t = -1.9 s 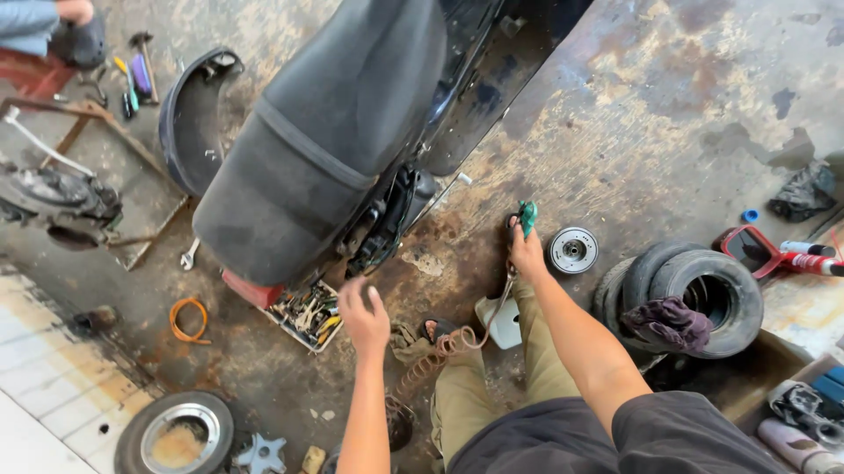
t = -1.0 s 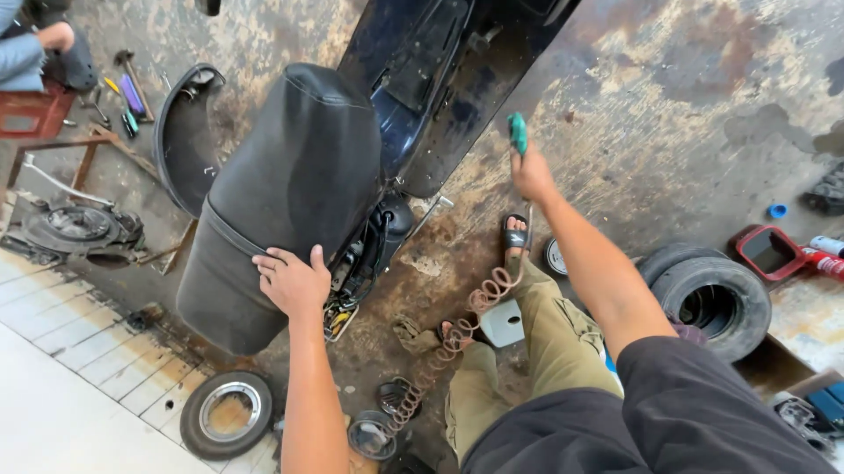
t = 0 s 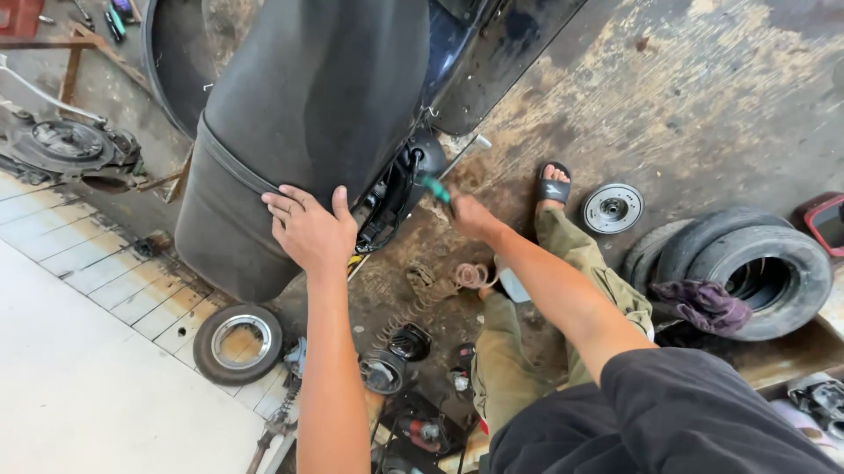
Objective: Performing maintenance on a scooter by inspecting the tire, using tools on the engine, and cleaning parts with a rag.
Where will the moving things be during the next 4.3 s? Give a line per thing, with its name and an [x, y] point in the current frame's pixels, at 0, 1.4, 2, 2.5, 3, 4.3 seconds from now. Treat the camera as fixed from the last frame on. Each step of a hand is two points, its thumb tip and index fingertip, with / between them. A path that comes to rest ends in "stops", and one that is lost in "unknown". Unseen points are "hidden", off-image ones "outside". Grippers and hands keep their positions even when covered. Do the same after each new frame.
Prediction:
teal air blow gun with coiled hose: [437, 190] [441, 227] [435, 211] [436, 212] [435, 198] [431, 207]
long black rubber trim strip: hidden [385, 256] [395, 244] [389, 228] [388, 231] [400, 285]
left hand: [341, 187]/[283, 185] [339, 256]/[344, 248] [319, 274]/[322, 263] [348, 257]/[351, 252] [352, 264]/[348, 260] [481, 313]/[482, 302]
right hand: [436, 205]/[443, 196] [439, 243]/[441, 242] [435, 224]/[435, 212] [439, 224]/[437, 212] [436, 212]/[438, 199] [441, 217]/[440, 199]

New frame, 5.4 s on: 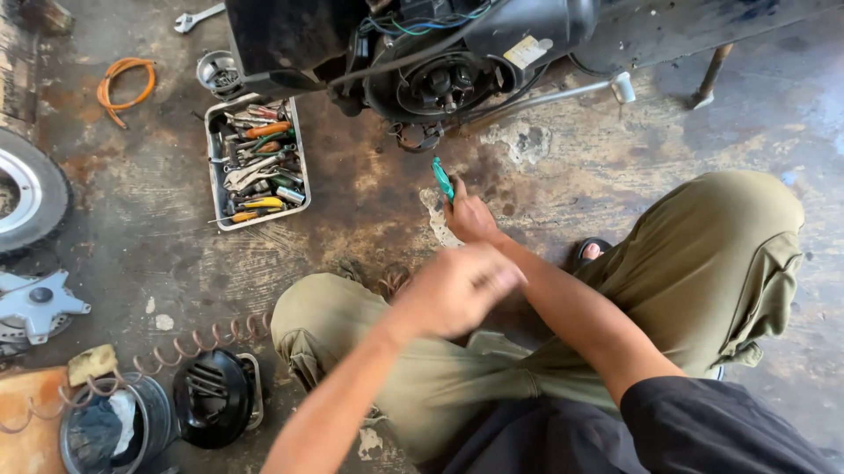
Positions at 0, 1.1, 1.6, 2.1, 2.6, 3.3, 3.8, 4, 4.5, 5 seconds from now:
teal air blow gun with coiled hose: [443, 180] [472, 167] [460, 175] [487, 183] [473, 180] [454, 160] [459, 168] [460, 170] [455, 173] [451, 180]
long black rubber trim strip: [389, 65] [369, 68] [364, 68] [370, 52] [353, 22] [338, 14] [352, 12] [354, 14] [369, 25] [378, 41]
left hand: [510, 278]/[510, 284] [224, 89]/[252, 90] [219, 120]/[244, 125] [203, 131]/[234, 131] [195, 145]/[224, 149] [169, 157]/[197, 157] [172, 144]/[207, 146] [175, 138]/[211, 140] [197, 131]/[230, 128] [211, 119]/[243, 116]
right hand: [446, 200]/[450, 180] [467, 186]/[463, 181] [448, 188]/[449, 186] [483, 190]/[470, 192] [470, 187]/[453, 189] [452, 163]/[439, 164] [456, 172]/[439, 177] [456, 174]/[442, 179] [453, 181]/[442, 177] [448, 188]/[440, 184]

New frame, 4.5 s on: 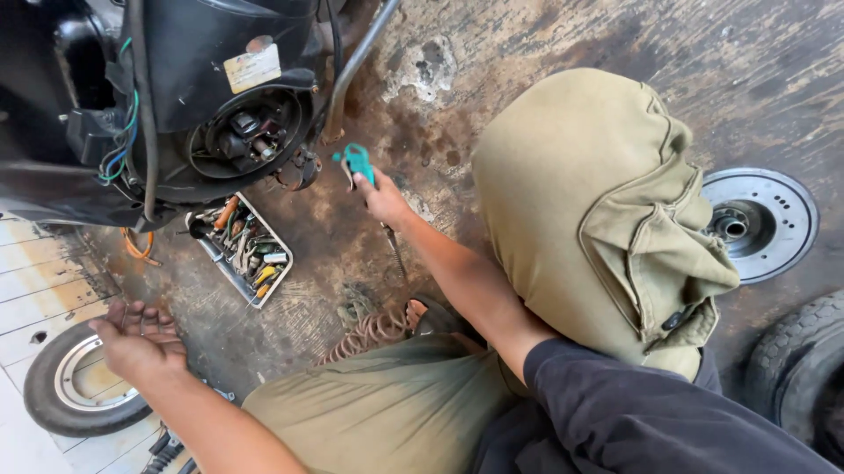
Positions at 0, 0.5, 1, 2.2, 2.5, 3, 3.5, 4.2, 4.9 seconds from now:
teal air blow gun with coiled hose: [359, 163] [354, 178] [315, 196] [327, 145] [277, 201] [238, 232] [224, 175] [189, 207] [162, 218]
long black rubber trim strip: [146, 112] [164, 122] [182, 130] [187, 128] [185, 129] [186, 114] [178, 96] [180, 95] [186, 106]
left hand: [91, 327]/[117, 301] [89, 315]/[116, 286] [101, 283]/[128, 269] [147, 254]/[172, 246] [158, 244]/[174, 237] [174, 205]/[140, 201] [156, 191]/[144, 198] [161, 195]/[151, 197] [141, 220]/[138, 213]
right hand: [358, 176]/[351, 174] [352, 192]/[350, 187] [324, 214]/[314, 181] [334, 166]/[326, 130] [300, 227]/[269, 181] [266, 253]/[225, 220] [245, 200]/[212, 158] [223, 230]/[173, 193] [198, 239]/[146, 200]

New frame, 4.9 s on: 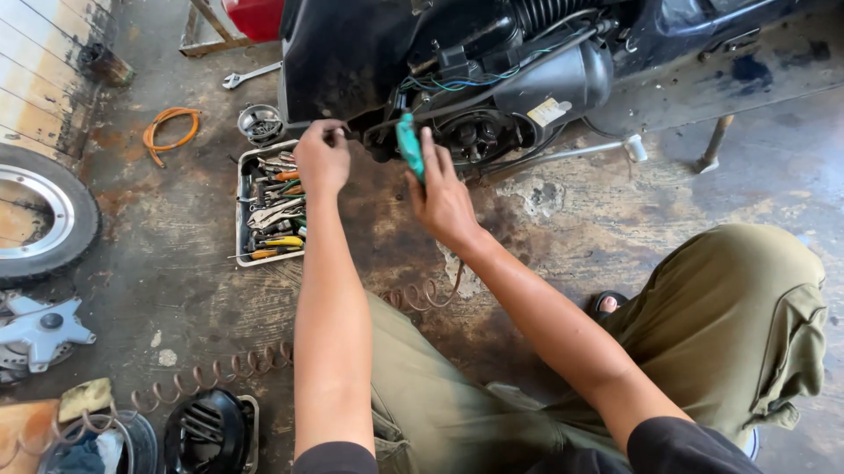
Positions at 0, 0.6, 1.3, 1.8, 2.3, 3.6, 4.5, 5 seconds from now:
teal air blow gun with coiled hose: [410, 145] [449, 74] [601, 12] [653, 3] [494, 105] [395, 178] [436, 206] [444, 209]
long black rubber trim strip: [455, 105] [412, 120] [449, 108] [452, 110] [463, 109] [471, 108] [476, 105] [477, 101]
left hand: [339, 133]/[340, 128] [322, 145]/[325, 140] [315, 144]/[318, 140] [316, 147]/[319, 144] [403, 139]/[404, 124] [338, 147]/[346, 142] [340, 146]/[347, 145] [345, 147]/[353, 146]
right hand: [407, 175]/[422, 127] [432, 100]/[464, 59] [579, 27]/[557, 38] [631, 22]/[607, 35] [479, 124]/[481, 113] [423, 184]/[395, 161] [460, 213]/[441, 188] [460, 228]/[447, 195]

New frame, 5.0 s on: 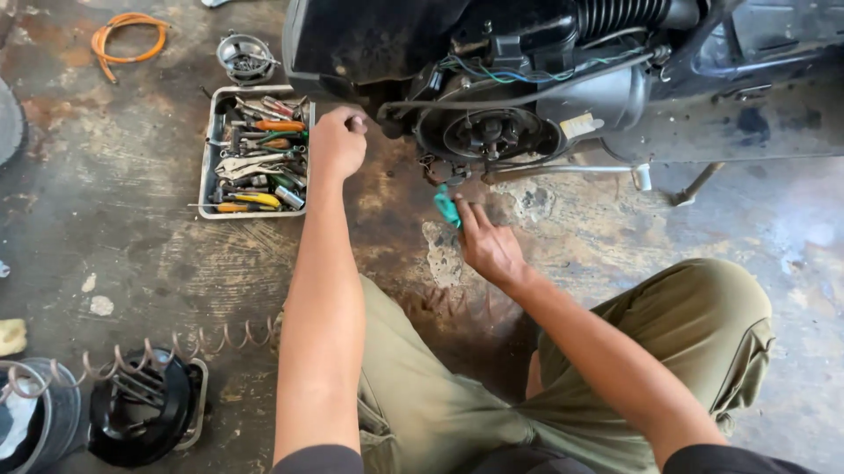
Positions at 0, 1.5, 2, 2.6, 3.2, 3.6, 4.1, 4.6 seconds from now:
teal air blow gun with coiled hose: [447, 205] [406, 251] [402, 253] [395, 257] stops
olive-khaki rag: hidden [309, 327] [204, 315] [339, 201] [538, 152] [729, 65] outside outside
long black rubber trim strip: [508, 103] [495, 101] [495, 101] [495, 101] [495, 101] [495, 107] [555, 84] [534, 99]
left hand: [356, 120]/[363, 120] [307, 361]/[309, 369] [152, 300]/[167, 274] [274, 151]/[236, 149] [493, 89]/[473, 76] [593, 92]/[595, 97] [565, 52]/[580, 58] [502, 50]/[515, 53]
right hand: [461, 229]/[455, 193] [419, 278]/[410, 261] [354, 276]/[328, 240] [362, 224]/[354, 217] [494, 147]/[559, 81] [754, 35]/[771, 31] outside outside

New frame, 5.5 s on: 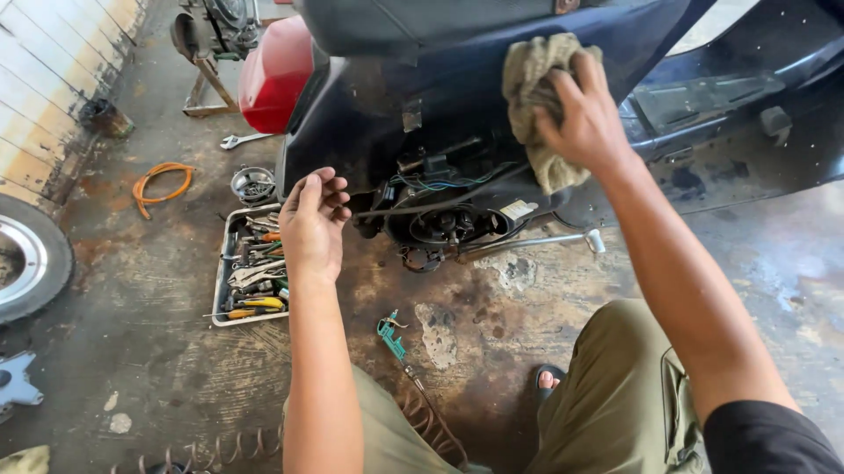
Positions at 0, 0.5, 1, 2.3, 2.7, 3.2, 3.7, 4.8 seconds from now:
olive-khaki rag: [543, 99] [453, 105] [509, 110] [390, 175] [333, 265] [337, 275] [345, 160] [383, 121]
long black rubber trim strip: [429, 207] [417, 210] [405, 212] [420, 220] [420, 220] [420, 220] [420, 220] [328, 229]
left hand: [311, 179]/[327, 174] [329, 178]/[345, 174] [317, 177]/[331, 173] [390, 168]/[360, 159] [331, 213]/[310, 219] [333, 254]/[315, 243] [324, 176]/[330, 158] [286, 206]/[300, 202]
right hand: [541, 110]/[551, 72] [438, 113]/[429, 107] [507, 99]/[512, 88] [390, 165]/[379, 155] [352, 253]/[339, 235] [344, 283]/[336, 257] [349, 227]/[332, 165] [349, 170]/[336, 168]

